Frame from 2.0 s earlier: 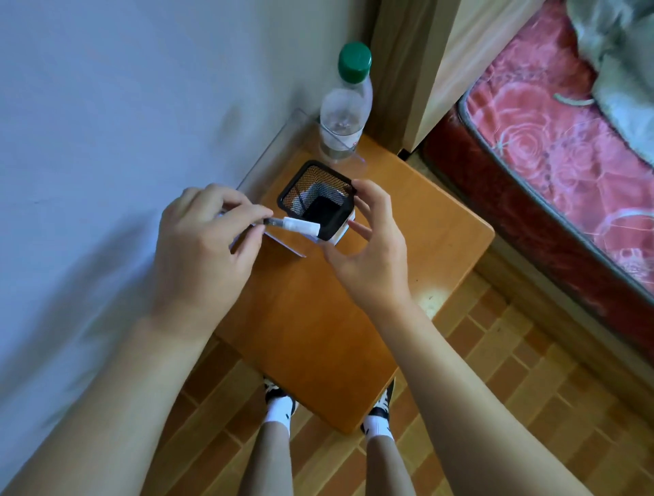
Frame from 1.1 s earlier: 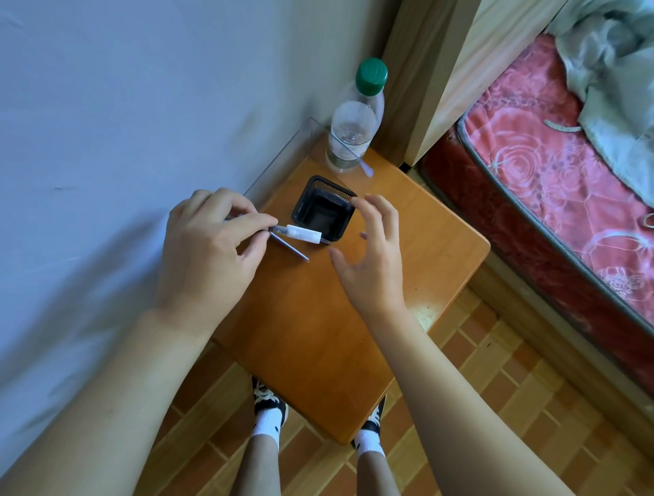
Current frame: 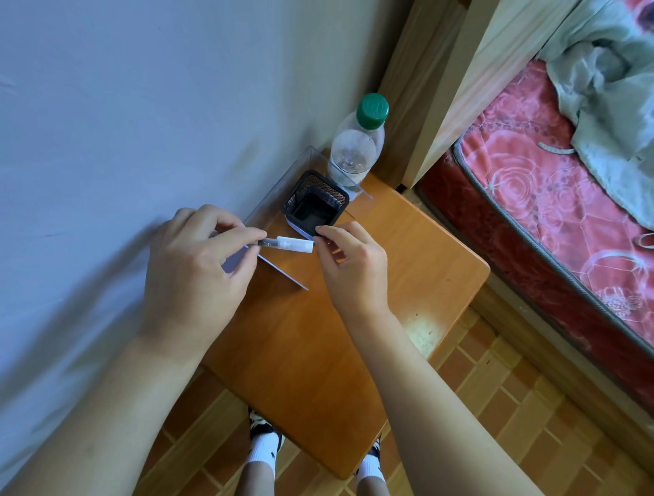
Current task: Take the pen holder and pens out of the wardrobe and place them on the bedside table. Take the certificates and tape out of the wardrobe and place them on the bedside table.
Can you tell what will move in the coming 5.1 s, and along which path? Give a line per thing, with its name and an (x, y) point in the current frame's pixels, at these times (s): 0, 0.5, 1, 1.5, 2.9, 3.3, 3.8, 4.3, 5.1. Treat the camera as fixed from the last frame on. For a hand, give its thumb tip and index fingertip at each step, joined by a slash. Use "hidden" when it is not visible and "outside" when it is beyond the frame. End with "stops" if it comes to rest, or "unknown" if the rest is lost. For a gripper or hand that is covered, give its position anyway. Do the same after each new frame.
pen with white cap: (272, 243) (272, 246) (279, 239) (318, 221) (323, 201) stops
left hand: (244, 240)/(251, 229) (246, 245)/(251, 231) (252, 240)/(258, 226) (295, 219)/(304, 210) (297, 238)/(273, 185) (292, 246)/(269, 196) (344, 270)/(308, 201) unknown
right hand: (323, 237)/(321, 227) (321, 226)/(318, 219) (327, 236)/(329, 215) (359, 223)/(361, 213) (351, 201)/(352, 179) (362, 215)/(364, 192) (432, 259)/(451, 208) unknown

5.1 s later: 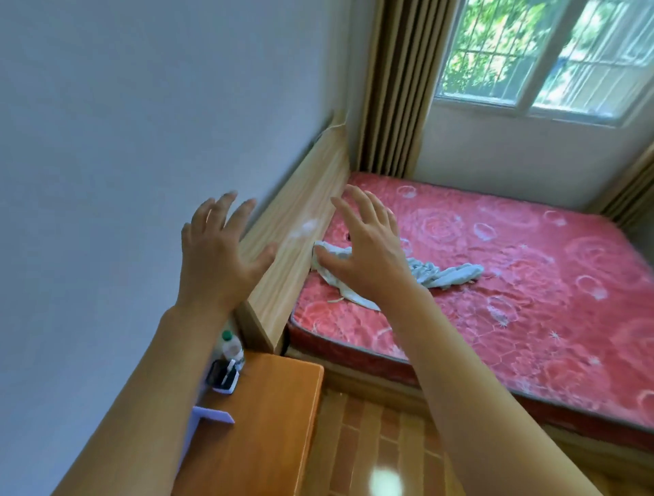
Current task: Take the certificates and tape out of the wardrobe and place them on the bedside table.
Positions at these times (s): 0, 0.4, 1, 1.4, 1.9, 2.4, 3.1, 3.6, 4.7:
left hand: (274, 242)/(252, 202) (406, 190)/(393, 129) outside unknown
right hand: (316, 245)/(333, 199) (472, 219)/(525, 157) unknown

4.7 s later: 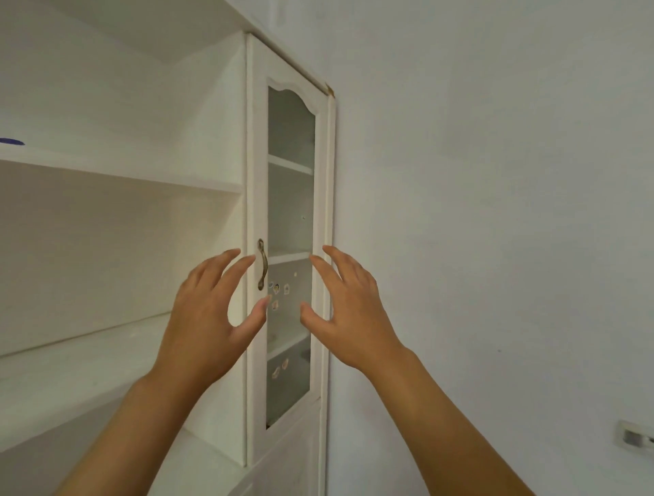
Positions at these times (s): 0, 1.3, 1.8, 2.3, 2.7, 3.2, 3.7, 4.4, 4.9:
white cabinet door with glass panel: (289, 256) (289, 256) (267, 221) (275, 222) (288, 227) (325, 233) (351, 236) (373, 240) (376, 241)
left hand: (268, 298)/(253, 259) (254, 271)/(241, 244) (247, 276)/(245, 255) (254, 283)/(246, 257) (263, 287)/(254, 258) (314, 295)/(308, 262) (359, 294)/(353, 263) (401, 295)/(395, 265) (409, 295)/(404, 269)
right hand: (296, 298)/(310, 252) (252, 262)/(257, 233) (260, 262)/(258, 234) (261, 261)/(258, 233) (268, 262)/(268, 235) (324, 271)/(322, 242) (360, 271)/(362, 245) (402, 272)/(404, 246) (416, 268)/(418, 244)

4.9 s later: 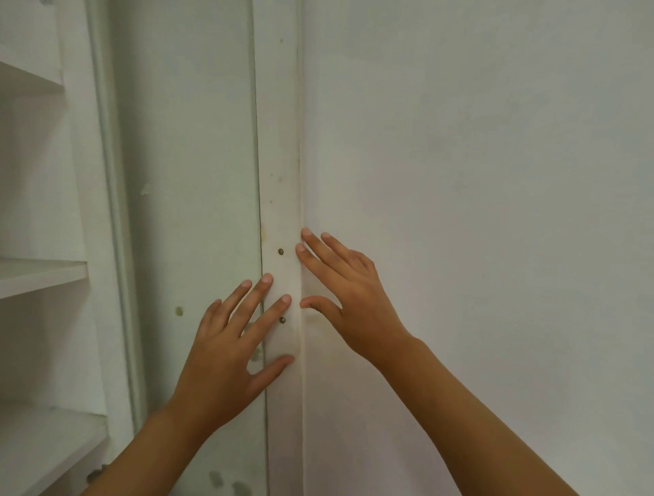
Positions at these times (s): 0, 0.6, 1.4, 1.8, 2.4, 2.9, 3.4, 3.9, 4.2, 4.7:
white cabinet door with glass panel: (199, 240) (207, 243) (182, 396) stops
left hand: (292, 357)/(280, 296) (292, 346)/(283, 296) (202, 423)/(181, 365) outside outside outside outside outside outside outside
right hand: (304, 293)/(305, 242) (313, 285)/(314, 240) (251, 331)/(256, 278) (29, 469)/(41, 394) outside outside outside outside outside outside

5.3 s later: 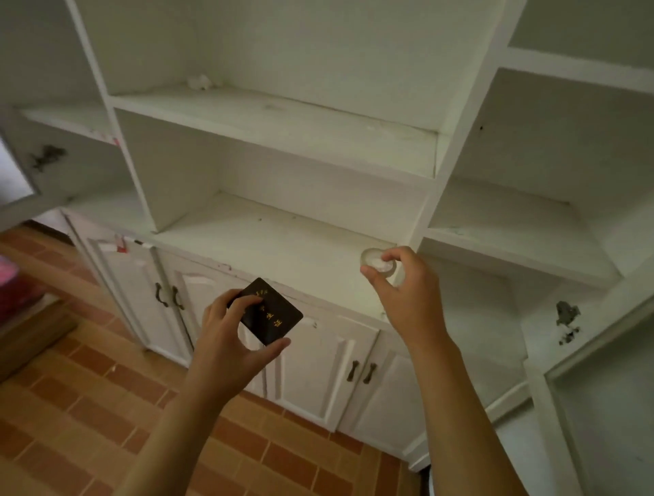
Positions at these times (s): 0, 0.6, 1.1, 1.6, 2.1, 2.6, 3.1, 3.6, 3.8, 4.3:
dark certificate booklet with gold lettering: (266, 312) outside outside hidden hidden hidden hidden hidden hidden hidden
small roll of clear tape: (378, 263) outside outside outside hidden hidden hidden hidden hidden hidden
left hand: (287, 343)/(263, 299) outside outside unknown
right hand: (364, 270)/(380, 263) outside outside outside unknown

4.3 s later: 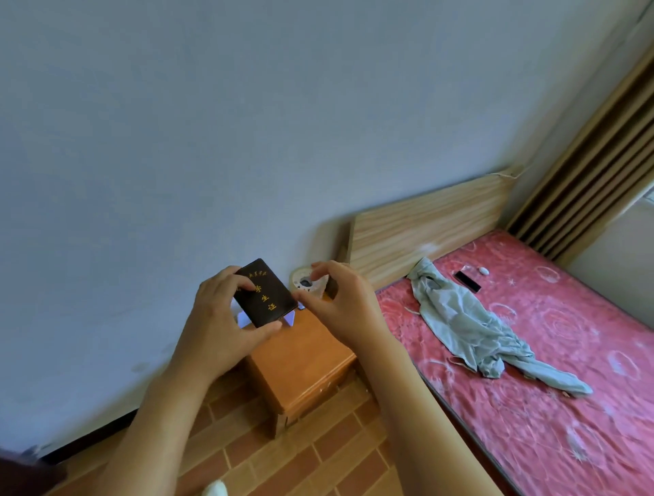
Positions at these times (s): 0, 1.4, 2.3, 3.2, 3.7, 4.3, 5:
dark certificate booklet with gold lettering: (262, 294) (272, 305) (266, 335) (265, 333) (263, 327) stops
small roll of clear tape: (308, 281) (291, 291) (281, 329) (278, 325) (274, 314) stops
left hand: (278, 328)/(255, 289) (280, 327)/(270, 308) (271, 354)/(262, 339) (270, 357)/(268, 344) (267, 352)/(267, 337) (266, 348)/(267, 332) (266, 347)/(266, 330)
right hand: (294, 293)/(310, 281) (286, 304)/(292, 298) (279, 337)/(282, 336) (276, 347)/(278, 335) (270, 333)/(273, 322) stops

